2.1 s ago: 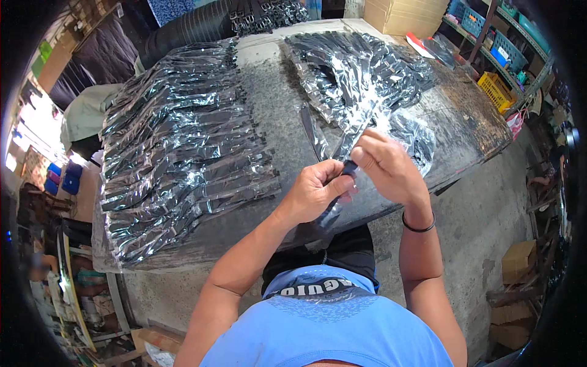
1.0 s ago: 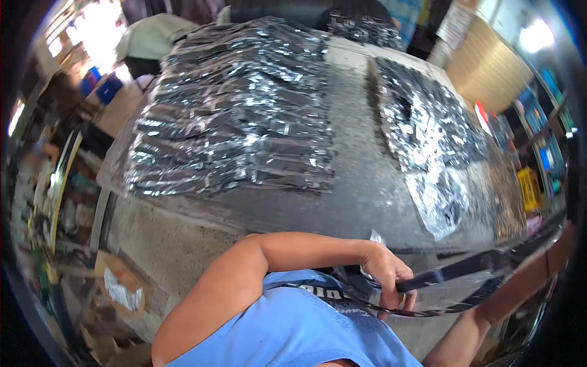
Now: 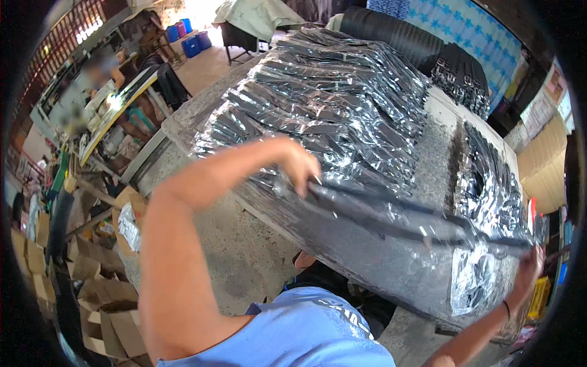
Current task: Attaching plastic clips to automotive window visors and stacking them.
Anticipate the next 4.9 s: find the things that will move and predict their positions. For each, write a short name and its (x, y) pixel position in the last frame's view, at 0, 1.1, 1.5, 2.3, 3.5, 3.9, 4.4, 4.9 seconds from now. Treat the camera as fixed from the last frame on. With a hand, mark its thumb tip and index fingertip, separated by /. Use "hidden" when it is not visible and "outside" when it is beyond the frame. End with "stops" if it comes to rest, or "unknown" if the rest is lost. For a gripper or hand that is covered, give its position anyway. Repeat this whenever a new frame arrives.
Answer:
black belt in clear plastic sleeve: hidden hidden hidden (483, 212) (468, 228) (466, 250) (459, 241) (445, 252)
black plastic hanger clip: hidden hidden hidden hidden hidden hidden (461, 282) (468, 309)
left hand: (298, 195)/(306, 184) (257, 112)/(242, 103) (364, 247)/(358, 248) (377, 274)/(367, 270) (397, 285)/(426, 270) (439, 259)/(431, 259) (454, 231)/(451, 236) (436, 218)/(437, 207)
right hand: (529, 241)/(530, 232) (425, 244)/(428, 241) (457, 265)/(456, 262) (477, 213)/(482, 218) (417, 285)/(418, 280) (467, 296)/(470, 291) (457, 280)/(461, 279) (472, 304)/(472, 307)

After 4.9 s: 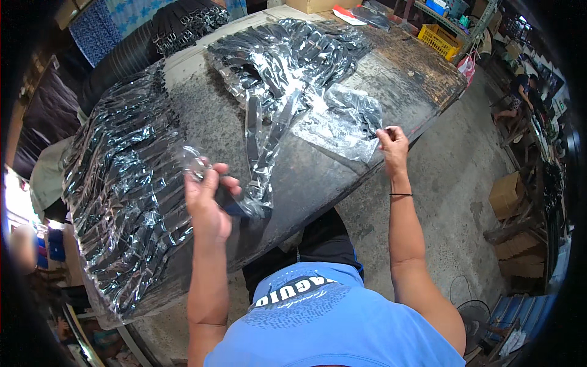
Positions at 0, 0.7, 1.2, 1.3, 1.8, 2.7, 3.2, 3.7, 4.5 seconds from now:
black belt in clear plastic sleeve: (260, 165) (240, 167) (235, 167) (236, 168) (237, 156) (246, 169) (247, 158) (251, 160) (258, 165)
black plastic hanger clip: (381, 138) (290, 175) (262, 176) (263, 175) (266, 165) (274, 125) (284, 149) (286, 165) (295, 179)
left hand: (208, 169)/(203, 159) (221, 157)/(221, 149) (217, 147)/(214, 134) (222, 149)/(221, 138) (244, 167)/(252, 166) (262, 169)/(258, 140) (265, 162)/(270, 156) (282, 170)/(279, 150) (288, 191)/(287, 187)
right hand: (377, 130)/(383, 131) (274, 183)/(272, 174) (249, 189)/(252, 195) (251, 188)/(254, 195) (252, 185)/(254, 195) (253, 147)/(254, 150) (295, 144)/(293, 148) (294, 169)/(301, 164) (300, 154)/(291, 172)

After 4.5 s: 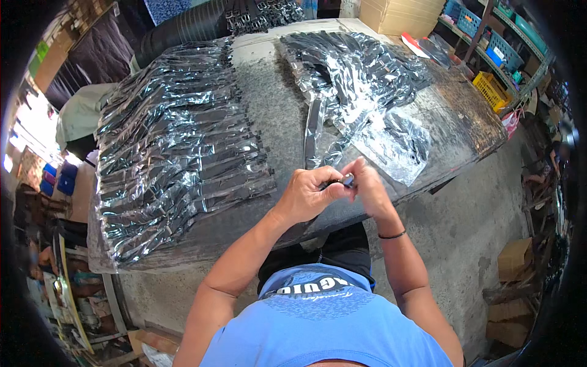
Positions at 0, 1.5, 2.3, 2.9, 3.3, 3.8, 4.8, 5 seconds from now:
black plastic hanger clip: (349, 181) (337, 186) (333, 187) (327, 188) (327, 181) (341, 175) (342, 180) (340, 181)
left hand: (346, 188)/(342, 185) (328, 197)/(328, 194) (326, 203)/(326, 196) (325, 197)/(325, 193) (327, 191)/(322, 185) (329, 192)/(328, 177) (327, 192)/(327, 181) (325, 193)/(325, 179)
right hand: (359, 159)/(346, 173) (341, 186)/(345, 183) (337, 178)/(342, 178) (332, 189)/(339, 185) (331, 183)/(339, 182) (340, 169)/(346, 179) (339, 178)/(342, 186) (338, 178)/(343, 185)

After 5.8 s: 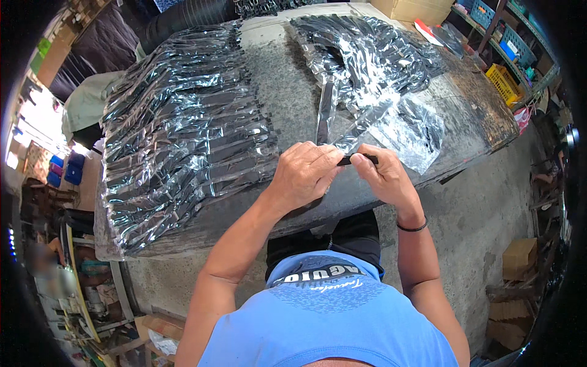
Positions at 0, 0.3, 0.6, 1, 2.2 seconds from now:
black belt in clear plastic sleeve: (332, 140) (330, 138) (330, 146) (328, 144) (340, 152)
black plastic hanger clip: (358, 160) (356, 158) (363, 149) (361, 134) (391, 109)
left hand: (337, 171)/(339, 156) (336, 168)/(337, 153) (339, 173)/(332, 145) (343, 163)/(344, 159) (358, 156)/(369, 145)
right hand: (352, 159)/(360, 165) (350, 158)/(359, 164) (362, 144)/(369, 151) (368, 118)/(374, 130) (388, 98)/(386, 98)

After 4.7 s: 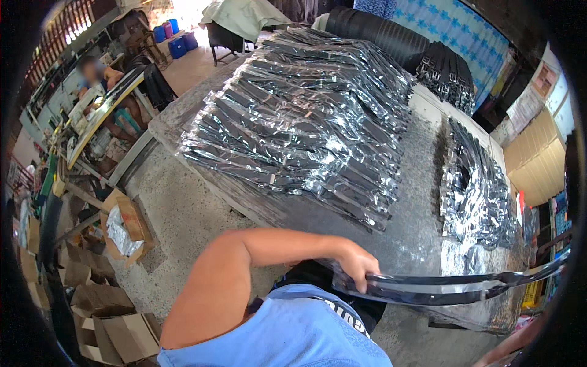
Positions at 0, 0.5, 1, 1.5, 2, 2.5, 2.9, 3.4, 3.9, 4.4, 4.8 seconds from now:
black belt in clear plastic sleeve: (449, 289) (342, 99) (322, 143) (325, 151) hidden hidden hidden hidden hidden hidden hidden
black belt in clear plastic sleeve: hidden hidden hidden hidden hidden hidden hidden hidden (461, 204) (475, 192) (492, 182)
black plastic hanger clip: hidden hidden hidden hidden hidden hidden (454, 290) (446, 288) (442, 290) stops
left hand: (360, 292)/(367, 287) (224, 53)/(227, 39) (284, 130)/(281, 109) (323, 145)/(324, 127) (370, 256)/(373, 254) (371, 256)/(372, 253) (380, 253)/(380, 251) (447, 218)/(449, 217) (454, 210)/(456, 210) (475, 189)/(477, 185) (496, 170)/(493, 165)

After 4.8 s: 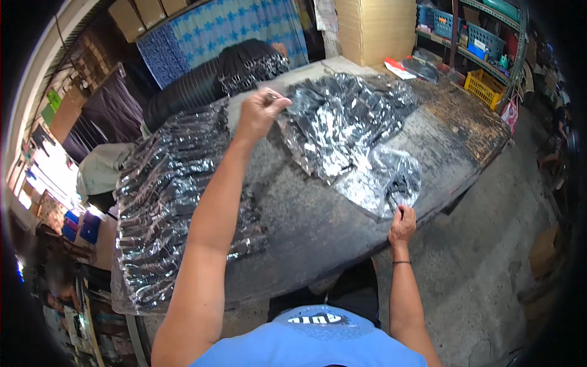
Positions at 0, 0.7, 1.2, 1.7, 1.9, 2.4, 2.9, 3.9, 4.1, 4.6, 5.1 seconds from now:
black belt in clear plastic sleeve: (298, 112) (301, 168) (305, 182) (307, 186) (306, 198) (303, 203) (302, 195) (306, 192) (304, 195) (299, 205) (298, 209)
black plastic hanger clip: (399, 209) (317, 218) hidden hidden hidden hidden (302, 178) (324, 205) (321, 209) (324, 222) (331, 232)
left hand: (288, 101)/(284, 101) (309, 195)/(305, 200) (299, 175)/(300, 169) (303, 208)/(307, 203) (310, 217)/(314, 210) (312, 225)/(312, 219) (314, 209)/(320, 199) (310, 207)/(311, 194) (312, 211)/(314, 196) (323, 227)/(328, 213) (324, 258)/(330, 249)
right hand: (398, 210)/(400, 208) (313, 221)/(314, 213) (315, 206)/(315, 213) (313, 212)/(312, 213) (317, 187)/(317, 189) (295, 193)/(302, 193) (302, 187)/(304, 184) (354, 216)/(345, 208) (349, 219)/(340, 211) (328, 220)/(329, 219) (335, 217)/(333, 226)

